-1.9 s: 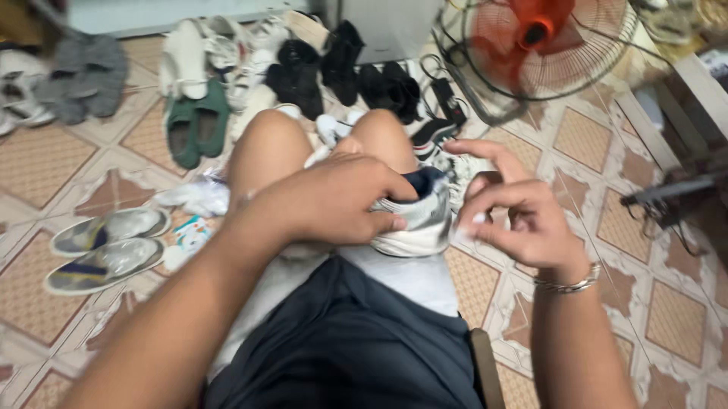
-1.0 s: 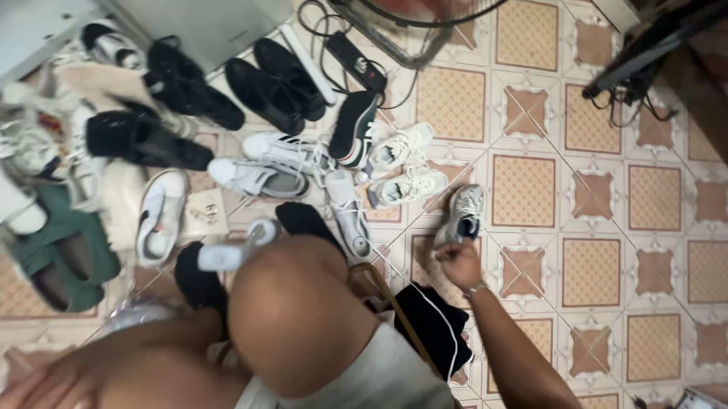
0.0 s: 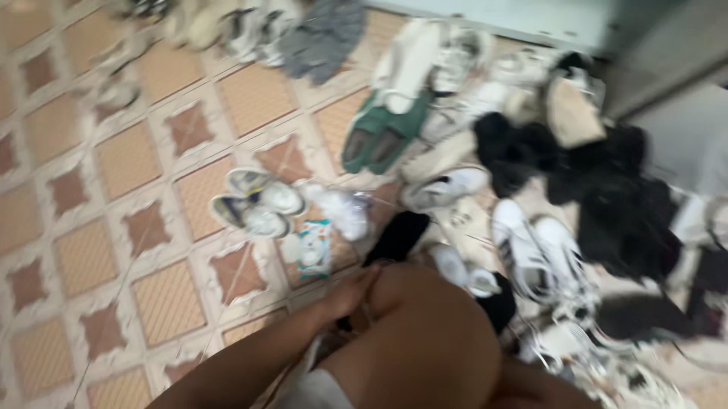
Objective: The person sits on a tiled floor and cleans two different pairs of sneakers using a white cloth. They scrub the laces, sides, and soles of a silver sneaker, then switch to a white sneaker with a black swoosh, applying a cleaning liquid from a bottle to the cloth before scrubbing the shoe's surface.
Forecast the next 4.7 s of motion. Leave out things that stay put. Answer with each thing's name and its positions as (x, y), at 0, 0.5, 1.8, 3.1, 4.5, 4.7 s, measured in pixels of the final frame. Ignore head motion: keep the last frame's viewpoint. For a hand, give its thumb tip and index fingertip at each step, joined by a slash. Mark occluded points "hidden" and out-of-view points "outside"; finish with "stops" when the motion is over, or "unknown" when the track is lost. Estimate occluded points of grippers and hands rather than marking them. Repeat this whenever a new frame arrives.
white sneaker with black swoosh: (445, 187) (445, 187) (445, 187) outside outside outside
left hand: (377, 267)/(384, 268) (409, 259)/(421, 263) (420, 210)/(427, 210) outside outside outside
right hand: (546, 340)/(547, 337) (581, 362)/(591, 364) (540, 313)/(542, 310) outside outside outside

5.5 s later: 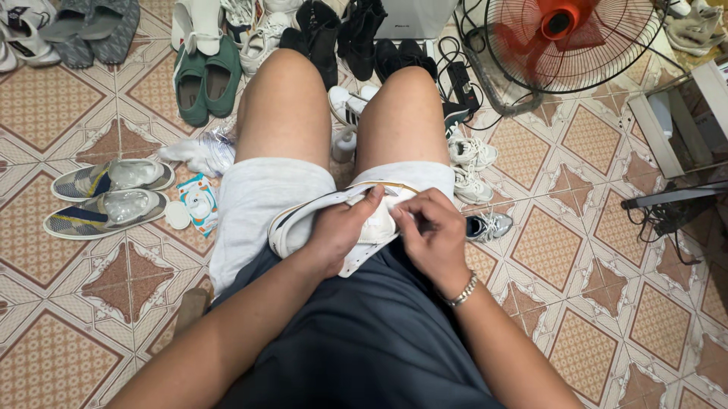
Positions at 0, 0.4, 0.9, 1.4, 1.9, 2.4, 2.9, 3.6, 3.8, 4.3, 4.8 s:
white sneaker with black swoosh: (345, 223) (343, 222) (346, 206) (346, 201) (343, 203) (342, 205) (342, 208) (349, 214) stops
small white cloth: (392, 207) (392, 203) (398, 196) (389, 195) (392, 197) (394, 198) (389, 206) (434, 194) (411, 205) (407, 206) (403, 207)
left hand: (377, 188)/(390, 196) (375, 183)/(389, 195) (374, 177)/(383, 185) (373, 194)/(379, 182) (371, 193)/(374, 181) (372, 194)/(376, 182) (373, 194)/(378, 182) (398, 238)/(394, 187) (400, 240)/(395, 188) (396, 240)/(388, 188) (393, 242)/(385, 189)
right hand: (396, 210)/(401, 209) (395, 206)/(400, 205) (401, 203)/(402, 201) (397, 206)/(397, 200) (394, 212)/(394, 208) (399, 201)/(399, 195) (401, 214)/(398, 210) (442, 199)/(443, 193) (423, 208)/(423, 201) (404, 226)/(401, 222) (409, 218)/(403, 214)

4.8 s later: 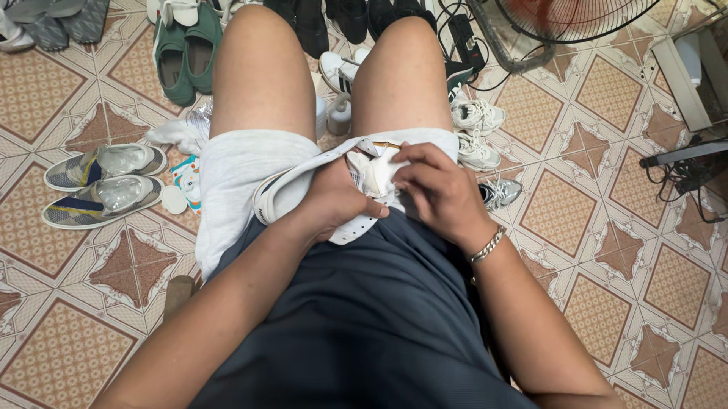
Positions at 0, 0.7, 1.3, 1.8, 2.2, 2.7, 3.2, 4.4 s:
small white cloth: (395, 176) (383, 193) (433, 165) (392, 187) hidden hidden hidden (407, 164)
left hand: (387, 214)/(377, 158) (384, 215)/(375, 159) (387, 214)/(375, 159) (388, 215)/(375, 162) (391, 216)/(372, 163) (386, 213)/(368, 164) (386, 212)/(377, 171) (381, 174)/(394, 169)
right hand: (402, 188)/(395, 183) (397, 202)/(386, 194) (438, 170)/(436, 165) (400, 197)/(397, 188) (391, 204)/(388, 200) (394, 198)/(393, 190) (399, 195)/(396, 191) (414, 172)/(418, 164)

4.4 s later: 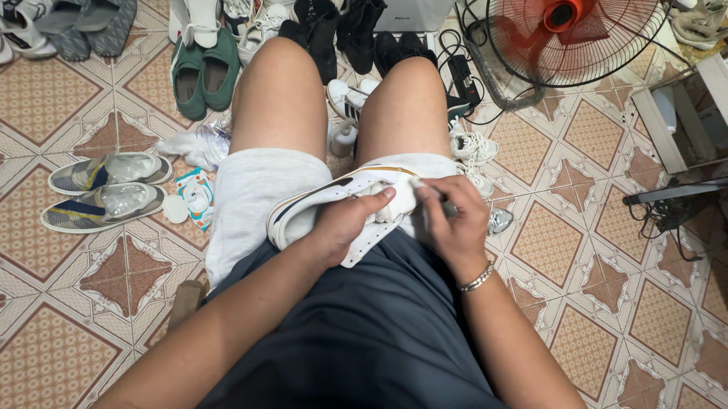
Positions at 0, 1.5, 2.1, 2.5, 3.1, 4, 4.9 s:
white sneaker with black swoosh: (345, 211) (346, 208) (341, 214) (335, 219) (327, 219) (339, 220) (348, 213)
small white cloth: (415, 183) (392, 203) (436, 181) (395, 190) hidden hidden hidden
left hand: (390, 191)/(401, 187) (389, 193)/(400, 191) (376, 181)/(377, 186) (376, 193)/(371, 195) (373, 197)/(370, 195) (381, 206)/(377, 207) (394, 210)/(390, 202)
right hand: (422, 191)/(425, 183) (406, 200)/(409, 195) (439, 183)/(439, 179) (404, 192)/(404, 183) (374, 192)/(367, 179) (388, 200)/(374, 185) (421, 223)/(409, 205)

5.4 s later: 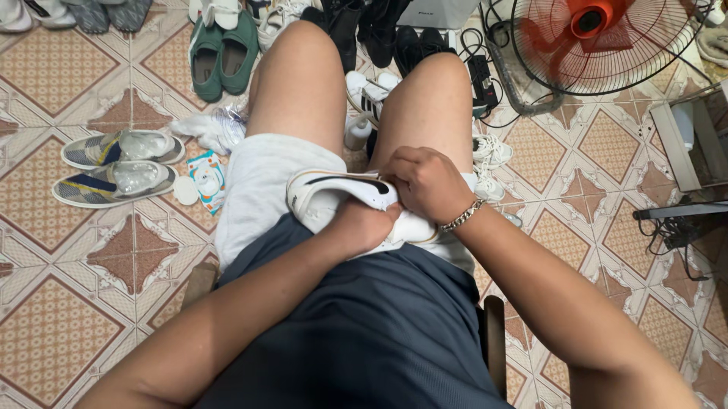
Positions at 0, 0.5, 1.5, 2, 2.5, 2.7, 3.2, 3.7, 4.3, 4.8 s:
left hand: (399, 205)/(395, 197) (402, 212)/(393, 209) (348, 191)/(347, 222) (347, 189)/(348, 217) (348, 190)/(351, 217) (351, 192)/(351, 216) (355, 186)/(349, 215) (355, 188)/(347, 220) (367, 202)/(361, 212) (369, 212)/(362, 225)
right hand: (395, 181)/(389, 177) (380, 185)/(367, 177) (382, 196)/(361, 184) (358, 186)/(347, 173) (345, 184)/(332, 169) (356, 190)/(335, 170) (412, 200)/(400, 189) (455, 232)/(436, 212) (410, 211)/(411, 189) (405, 196)/(410, 198)

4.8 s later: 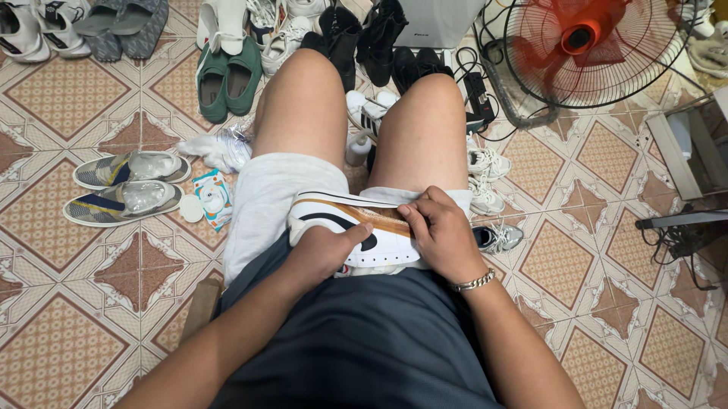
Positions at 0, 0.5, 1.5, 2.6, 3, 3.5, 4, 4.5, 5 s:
white sneaker with black swoosh: (362, 233) (363, 223) (408, 266) (425, 295) (422, 295) (387, 271) (383, 281) (380, 277) (363, 283)
left hand: (367, 227)/(361, 240) (381, 232)/(372, 206) (409, 224)/(405, 156) (449, 252)/(453, 204) (442, 251)/(446, 210) (422, 213)/(416, 166) (423, 245)/(409, 187) (434, 280)/(401, 182) (390, 245)/(369, 177)
right hand: (402, 210)/(407, 212) (426, 191)/(409, 198) (476, 191)/(431, 194) (479, 237)/(442, 209) (472, 238)/(437, 213) (448, 229)/(405, 196) (438, 262)/(403, 201) (418, 251)/(402, 195) (430, 246)/(397, 207)

